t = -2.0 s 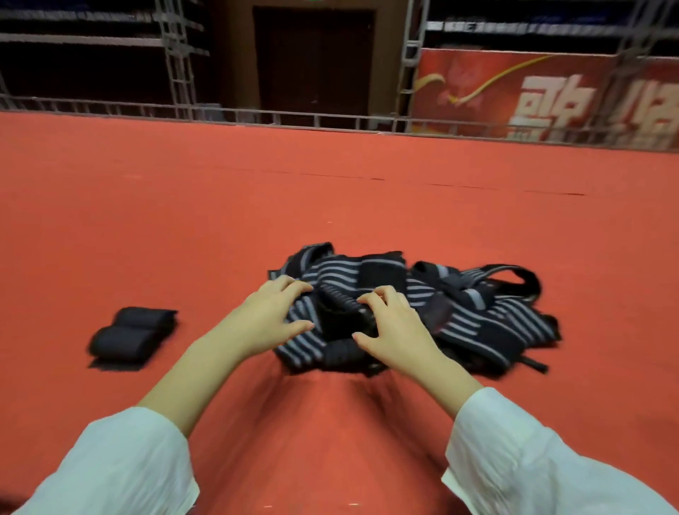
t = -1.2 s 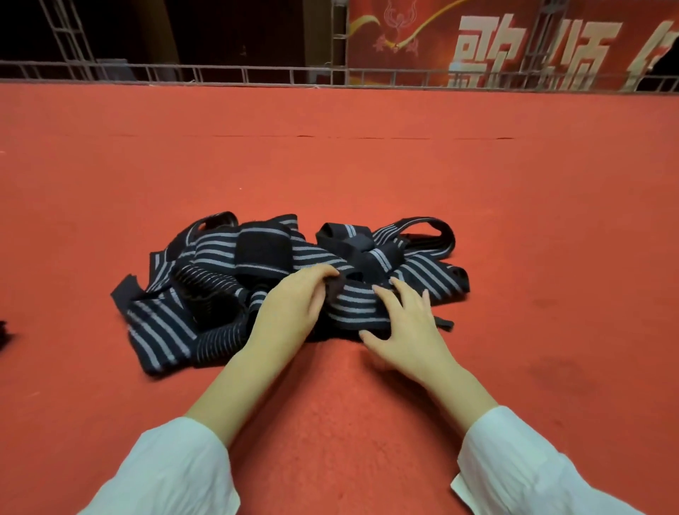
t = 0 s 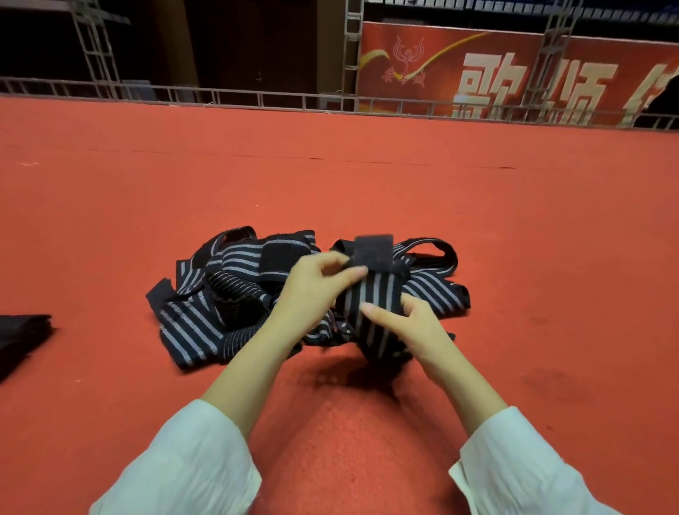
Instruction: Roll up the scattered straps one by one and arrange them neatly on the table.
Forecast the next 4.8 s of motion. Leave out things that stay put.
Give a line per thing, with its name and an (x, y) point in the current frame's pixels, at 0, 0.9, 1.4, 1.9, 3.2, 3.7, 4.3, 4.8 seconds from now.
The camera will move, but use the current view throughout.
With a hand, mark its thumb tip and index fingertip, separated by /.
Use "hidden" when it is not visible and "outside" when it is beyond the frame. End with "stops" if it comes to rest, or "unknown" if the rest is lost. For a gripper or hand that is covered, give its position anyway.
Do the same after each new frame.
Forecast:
black strap with grey stripes: (373, 303) (324, 279) (317, 479) (335, 456) (353, 439) (356, 440) (353, 462) (348, 476)
left hand: (364, 268)/(362, 277) outside (302, 180)/(293, 196) (321, 354)/(317, 333) (337, 339)/(341, 310) (342, 359)/(334, 346) (350, 414)/(349, 387) (342, 451)/(337, 394)
right hand: (363, 309)/(361, 299) (327, 212)/(309, 190) (283, 406)/(278, 362) (353, 393)/(353, 368) (379, 363)/(363, 337) (375, 380)/(358, 343) (364, 382)/(355, 331) (361, 417)/(353, 359)

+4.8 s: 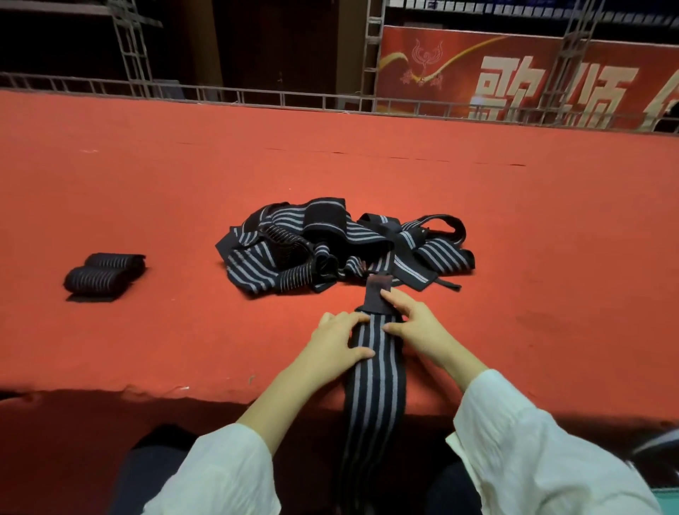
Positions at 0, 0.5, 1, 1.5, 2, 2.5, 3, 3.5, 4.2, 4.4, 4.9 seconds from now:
black strap with grey stripes: (375, 382) (375, 381) (368, 352) stops
black striped strap with velcro patch: (324, 220) (324, 220) (329, 218) (328, 218) (321, 210) (314, 212) (311, 212) (302, 218) (379, 216) (405, 220) (405, 207)
left hand: (375, 346)/(370, 311) (366, 326)/(363, 309) (327, 236)/(316, 191) (305, 229)/(307, 202) (305, 222)/(312, 200) (295, 208)/(290, 196) (304, 210)/(299, 207) (285, 199)/(289, 208) (364, 211)/(359, 200) (387, 253)/(391, 235) (394, 183)/(388, 188)
right hand: (387, 331)/(381, 292) (377, 317)/(372, 300) (352, 244)/(349, 215) (348, 232)/(345, 204) (315, 234)/(331, 188) (327, 212)/(324, 206) (308, 214)/(317, 209) (304, 214)/(306, 203) (383, 188)/(378, 190) (412, 180)/(407, 184) (418, 204)/(402, 204)

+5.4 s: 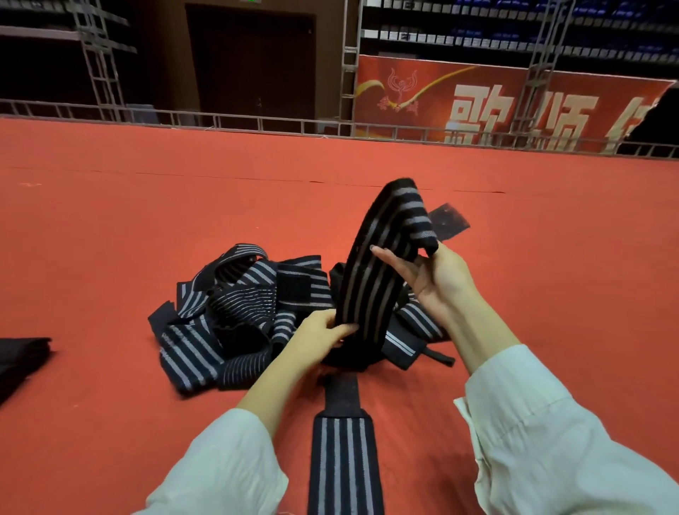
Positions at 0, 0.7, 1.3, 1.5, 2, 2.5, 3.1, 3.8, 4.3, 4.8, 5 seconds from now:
black strap with grey stripes: (345, 454) (345, 454) (345, 454) (345, 454) (345, 454) (345, 454) (345, 454) (345, 454) (379, 422) hidden hidden
black striped strap with velcro patch: (382, 260) (383, 259) outside outside outside outside (360, 513) (339, 499) (346, 476) (347, 471) (346, 471)
left hand: (355, 325)/(360, 323) (333, 287)/(353, 275) outside/(344, 495) (299, 429)/(316, 403) (356, 309)/(352, 307) (375, 317)/(386, 306) (355, 355)/(359, 343) (313, 392)/(304, 404) (327, 370)/(322, 382) (335, 369)/(328, 380) (331, 366)/(326, 376)
right hand: (417, 234)/(396, 232) (414, 230)/(399, 226) (368, 347)/(355, 351) (370, 355)/(356, 364) (393, 350)/(372, 359) (398, 352)/(382, 347) (361, 381)/(351, 353) (352, 410)/(363, 396) (355, 387)/(363, 379) (354, 388)/(337, 374) (356, 388)/(338, 373)

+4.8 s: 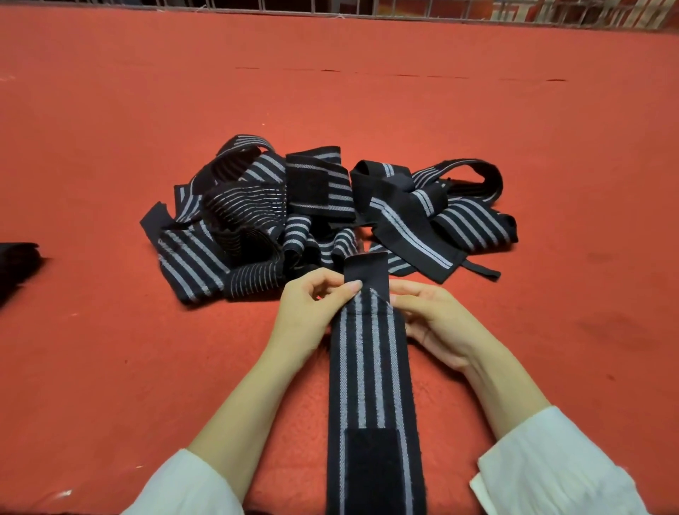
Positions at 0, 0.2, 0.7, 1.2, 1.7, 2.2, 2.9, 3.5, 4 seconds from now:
black striped strap with velcro patch: (372, 388) (372, 387) (372, 385) (370, 378) (370, 375) (368, 382) (365, 376) stops
left hand: (359, 281)/(352, 292) (355, 277)/(349, 288) (354, 283)/(350, 288) (352, 274)/(348, 269) (350, 273)/(337, 239) (358, 276)/(355, 265) (350, 280)/(358, 273) (363, 287)/(356, 266) (367, 286)/(364, 284)
right hand: (382, 301)/(362, 286) (384, 302)/(363, 285) (372, 314)/(362, 285) (369, 318)/(360, 287) (364, 284)/(365, 288) (364, 285)/(362, 284) (352, 303)/(353, 293) (357, 306)/(353, 289) (365, 301)/(366, 290)

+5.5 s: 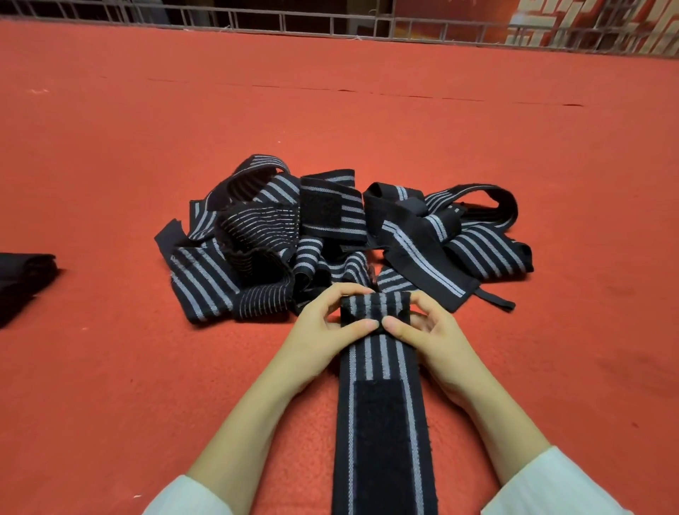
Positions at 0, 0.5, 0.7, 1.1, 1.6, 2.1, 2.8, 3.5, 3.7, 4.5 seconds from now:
black striped strap with velcro patch: (380, 393) (379, 379) (377, 381) (377, 379) (380, 376) (380, 375) (381, 370) (382, 370) (379, 369) (384, 356)
left hand: (375, 323)/(373, 293) (369, 318)/(377, 293) (377, 307)/(373, 305) (376, 319)/(372, 293) (370, 323)/(377, 288) (380, 314)/(372, 294) (372, 323)/(366, 286) (377, 309)/(374, 293) (377, 315)/(371, 294) (375, 322)/(360, 271)
right hand: (383, 324)/(380, 302) (382, 318)/(385, 303) (377, 320)/(379, 300) (370, 322)/(376, 290) (379, 311)/(372, 302) (382, 322)/(380, 294) (381, 314)/(377, 293) (383, 319)/(381, 294) (383, 334)/(379, 303) (383, 312)/(390, 275)

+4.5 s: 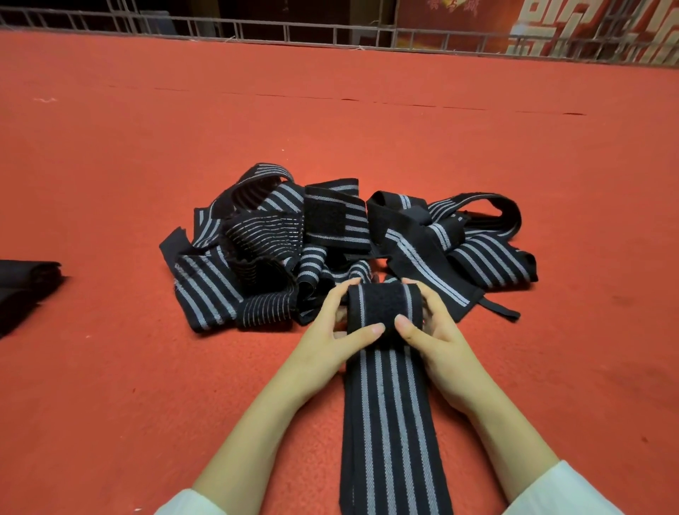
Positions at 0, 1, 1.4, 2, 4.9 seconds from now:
black strap with grey stripes: (348, 446) (347, 406) hidden hidden hidden
black striped strap with velcro patch: (388, 366) (387, 363) (384, 353) (383, 332) outside
left hand: (379, 331)/(364, 280) (381, 340)/(372, 294) (381, 319)/(359, 276) (363, 287)/(369, 289) unknown

